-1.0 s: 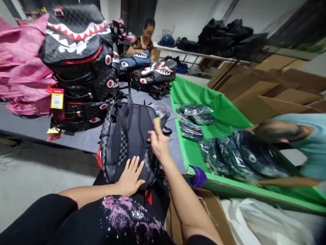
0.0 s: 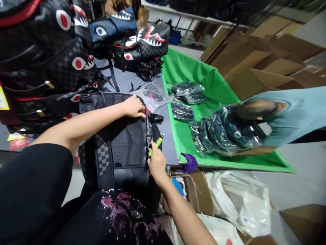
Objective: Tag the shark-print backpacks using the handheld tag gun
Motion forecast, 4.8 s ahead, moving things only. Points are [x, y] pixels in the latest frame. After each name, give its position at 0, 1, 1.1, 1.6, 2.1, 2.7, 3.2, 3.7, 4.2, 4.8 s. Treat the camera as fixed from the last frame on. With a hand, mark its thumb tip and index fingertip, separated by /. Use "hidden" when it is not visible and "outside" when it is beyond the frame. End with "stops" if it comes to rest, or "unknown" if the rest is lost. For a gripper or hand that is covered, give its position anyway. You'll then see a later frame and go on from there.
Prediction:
black checkered shark-print backpack: [118, 144] [104, 146] [104, 141] [103, 135] [101, 133] [100, 130] [98, 127] [96, 126] [95, 126] [94, 127]
lime-green marker pen: [156, 145] [146, 140] [150, 136] [148, 133] [145, 130] [139, 123] [142, 122] stops
left hand: [146, 120]/[140, 113] [128, 134]/[126, 125] [128, 134]/[127, 125] [129, 132]/[129, 130] [128, 130]/[126, 133] stops
right hand: [154, 151]/[153, 140] [140, 138]/[143, 134] [144, 133]/[146, 134] [140, 127]/[140, 131] [137, 126]/[137, 130] [131, 123]/[134, 129] stops

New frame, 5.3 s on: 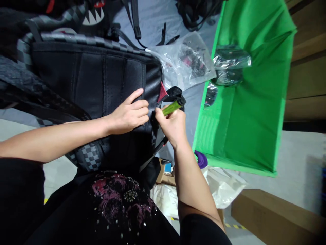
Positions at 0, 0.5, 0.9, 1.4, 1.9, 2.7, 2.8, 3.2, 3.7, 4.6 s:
black checkered shark-print backpack: [97, 105] [102, 111] [99, 128] hidden [129, 187] [130, 154] [130, 154] [127, 148] [123, 144] [121, 145]
lime-green marker pen: [172, 108] [167, 109] [171, 117] hidden [153, 178] [159, 143] [159, 141] [156, 132] [151, 131] [150, 132]
right hand: [154, 108]/[158, 118] [153, 108]/[157, 120] [161, 114]/[160, 122] unknown

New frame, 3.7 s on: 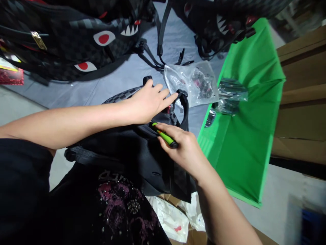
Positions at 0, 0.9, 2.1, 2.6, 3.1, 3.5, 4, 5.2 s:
black checkered shark-print backpack: [132, 144] [130, 146] [133, 157] [133, 154] [131, 149] [128, 150] stops
lime-green marker pen: [165, 136] [165, 137] [138, 135] [138, 133] [130, 127] [128, 126] [130, 125] [131, 129]
left hand: [155, 117]/[179, 96] [157, 116]/[179, 94] [118, 116]/[149, 79] [115, 112]/[144, 83] [113, 109]/[142, 83] stops
right hand: [161, 137]/[153, 128] [159, 135]/[151, 126] [133, 137]/[128, 126] [132, 134]/[128, 123] [125, 127]/[121, 116] [124, 126]/[122, 117] [125, 124]/[124, 117] [125, 126]/[120, 117]

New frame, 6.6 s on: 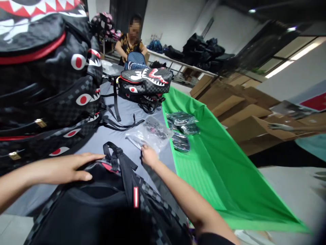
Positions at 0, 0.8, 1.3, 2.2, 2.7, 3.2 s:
black checkered shark-print backpack: [104, 208] [156, 187] [156, 187] [156, 187] [120, 224] [110, 240]
lime-green marker pen: hidden hidden hidden [166, 181] [182, 186] [108, 209]
clear plastic bag of tags: [151, 133] [156, 150] [163, 136] [155, 136] stops
black card with pink charm: hidden hidden [152, 171] [143, 179] [158, 174] hidden
left hand: [91, 168]/[103, 153] [162, 123]/[159, 123] [166, 110]/[164, 109] [139, 172]/[139, 157] [96, 220]/[102, 209] [69, 225]/[55, 194]
right hand: [145, 154]/[142, 152] [160, 168]/[159, 158] [162, 165]/[159, 154] [151, 184]/[144, 176] [161, 180]/[161, 179] [108, 209]/[102, 210]

